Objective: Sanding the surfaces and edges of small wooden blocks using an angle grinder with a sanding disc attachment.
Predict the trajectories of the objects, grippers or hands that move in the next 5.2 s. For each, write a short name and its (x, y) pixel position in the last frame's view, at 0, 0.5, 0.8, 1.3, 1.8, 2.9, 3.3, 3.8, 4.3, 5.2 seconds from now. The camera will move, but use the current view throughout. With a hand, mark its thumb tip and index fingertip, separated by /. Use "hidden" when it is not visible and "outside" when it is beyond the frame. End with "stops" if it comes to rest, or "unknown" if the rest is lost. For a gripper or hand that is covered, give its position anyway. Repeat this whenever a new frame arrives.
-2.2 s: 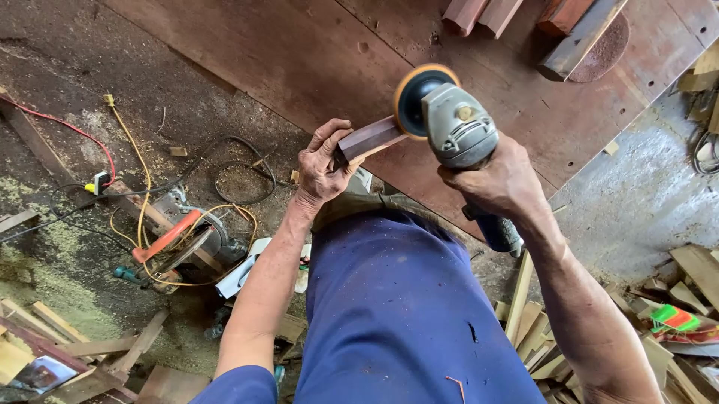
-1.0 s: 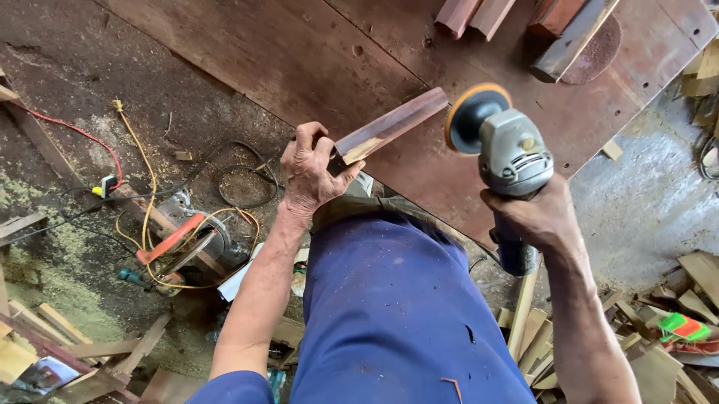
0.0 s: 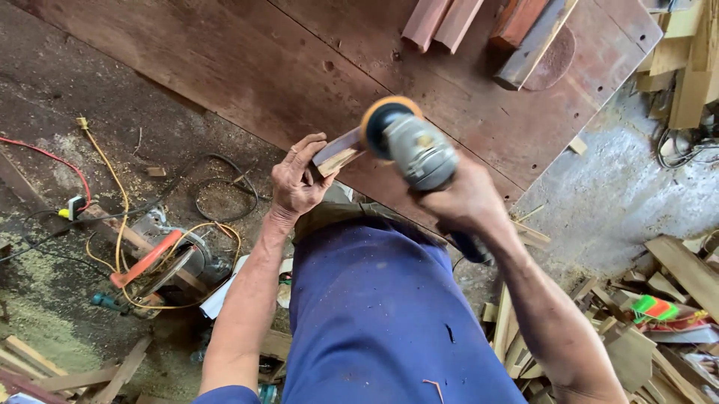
grey angle grinder with orange sanding disc: (426, 159) (437, 137) (406, 168) (377, 177) (389, 182) (460, 152) (458, 156) (451, 141) (426, 141) (388, 185)
right hand: (407, 200)/(426, 171) (413, 179)/(434, 154) (385, 207)/(409, 168) (361, 218)/(388, 181) (368, 217)/(396, 181) (430, 195)/(451, 175) (431, 200)/(450, 175) (419, 188)/(442, 162) (400, 186)/(418, 156) (376, 226)/(402, 189)

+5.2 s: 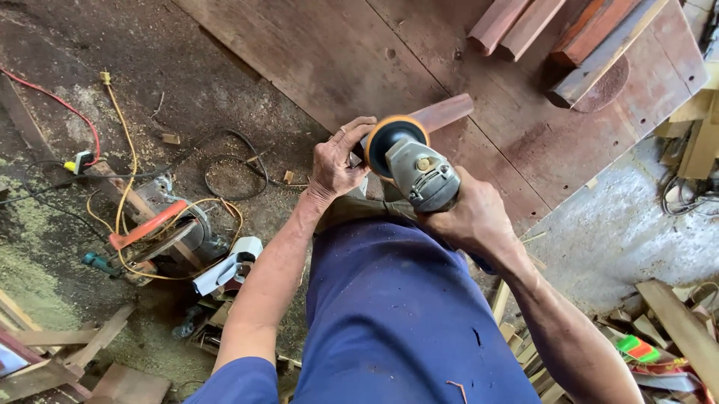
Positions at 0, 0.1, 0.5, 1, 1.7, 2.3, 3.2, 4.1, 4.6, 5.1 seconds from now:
grey angle grinder with orange sanding disc: (427, 181) (428, 181) (417, 186) (430, 181) (530, 160) (436, 173) (449, 165) (446, 166) (481, 151) (434, 163)
left hand: (383, 153)/(376, 128) (383, 154)/(376, 128) (385, 154)/(377, 129) (381, 153)/(377, 127) (378, 169)/(355, 122) (380, 152)/(370, 131) (383, 150)/(373, 123) stops
right hand: (410, 219)/(439, 188) (412, 217)/(441, 186) (406, 222)/(438, 196) (424, 218)/(445, 191) (488, 200)/(507, 181) (413, 210)/(439, 173) (421, 204)/(444, 170) (423, 202)/(449, 171) (454, 188)/(475, 166) (418, 202)/(443, 169)

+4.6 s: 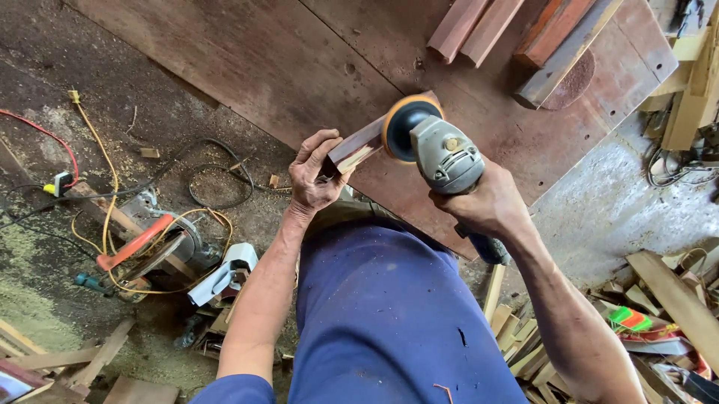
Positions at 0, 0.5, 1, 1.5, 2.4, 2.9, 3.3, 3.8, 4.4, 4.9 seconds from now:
grey angle grinder with orange sanding disc: (451, 162) (404, 177) (379, 195) (440, 161) (515, 188) (406, 195) (443, 168) (476, 152) (509, 191) (447, 195)
left hand: (353, 161)/(340, 138) (352, 161)/(340, 140) (352, 163)/(342, 140) (352, 162)/(340, 138) (359, 171)/(329, 135) (355, 163)/(337, 140) (355, 163)/(339, 142) (355, 162)/(338, 143) (365, 176)/(331, 167) (362, 173)/(344, 149)
right hand: (426, 202)/(447, 176) (391, 218)/(415, 181) (374, 234)/(405, 200) (418, 201)/(439, 174) (481, 220)/(495, 204) (387, 236)/(411, 201) (414, 216)/(441, 186) (448, 200)/(459, 180) (472, 223)/(489, 207) (418, 237)/(438, 200)

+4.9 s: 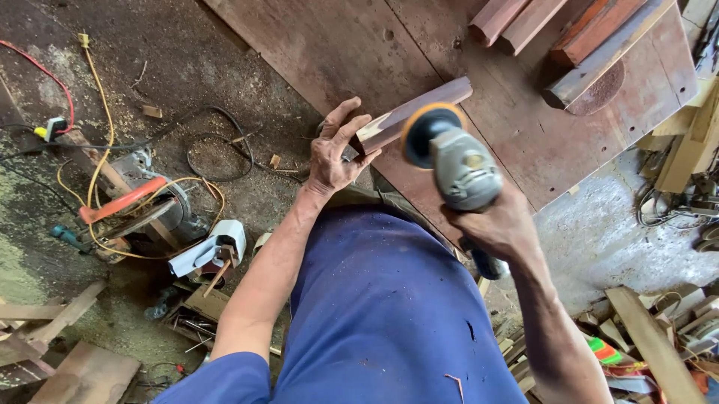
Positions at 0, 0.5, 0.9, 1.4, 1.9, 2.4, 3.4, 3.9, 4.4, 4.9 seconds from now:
grey angle grinder with orange sanding disc: (469, 177) (428, 160) (417, 155) (431, 161) (515, 138) (410, 179) (467, 154) (538, 165) (501, 170) (431, 165)
left hand: (382, 148)/(369, 117) (382, 143)/(373, 117) (377, 140)/(374, 116) (377, 142)/(372, 117) (383, 140)/(374, 114) (382, 142)/(374, 118) (382, 140)/(374, 115) (380, 144)/(367, 111) (383, 139)/(366, 106) (378, 133)/(372, 111)
right hand: (433, 215)/(457, 183) (409, 200)/(436, 164) (397, 195)/(424, 161) (409, 200)/(439, 168) (478, 176)/(496, 166) (400, 214)/(433, 188) (441, 194)/(465, 172) (496, 199)/(512, 182) (463, 208)/(484, 188) (410, 203)/(443, 175)

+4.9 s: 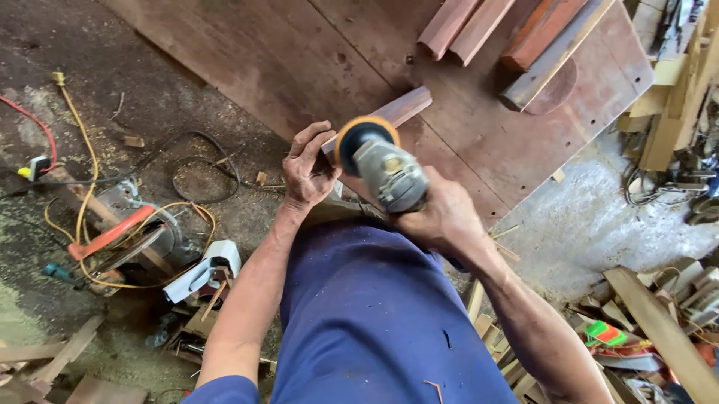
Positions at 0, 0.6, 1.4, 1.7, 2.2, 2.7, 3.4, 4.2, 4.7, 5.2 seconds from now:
grey angle grinder with orange sanding disc: (395, 181) (435, 164) (450, 148) (468, 130) (410, 152) (399, 177) (502, 175) (392, 176) (400, 174) (425, 165)
right hand: (378, 221)/(410, 189) (411, 209)/(433, 178) (423, 188)/(444, 164) (439, 170)/(462, 148) (388, 189)/(414, 156) (390, 219)/(418, 188) (464, 212)/(482, 191) (369, 214)/(395, 178) (383, 213)/(411, 182) (404, 201)/(425, 177)

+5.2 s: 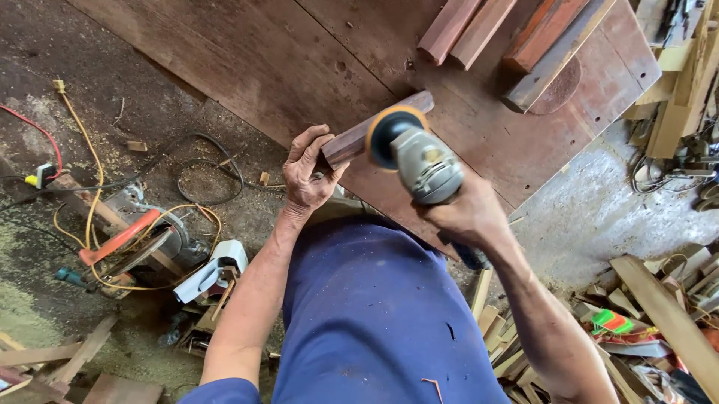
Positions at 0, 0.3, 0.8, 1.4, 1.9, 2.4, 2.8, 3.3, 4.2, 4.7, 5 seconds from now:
grey angle grinder with orange sanding disc: (429, 172) (491, 152) (470, 174) (458, 150) (450, 151) (393, 162) (426, 161) (504, 181) (407, 172) (391, 160) (366, 180)
left hand: (349, 157)/(331, 135) (352, 164)/(331, 133) (348, 152)/(322, 125) (347, 153)/(325, 132) (348, 153)/(327, 132) (345, 150)/(326, 132) (348, 152)/(328, 133) (346, 161)/(318, 127) (344, 149)/(321, 126) (342, 149)/(322, 127) (337, 146)/(325, 130)
right hand: (409, 208)/(429, 183) (454, 194)/(472, 176) (439, 210)/(457, 192) (433, 197)/(447, 176) (426, 199)/(445, 174) (383, 209)/(403, 170) (407, 207)/(433, 180) (470, 215)/(482, 200) (387, 210)/(408, 176) (368, 198)/(397, 163) (354, 219)/(385, 184)

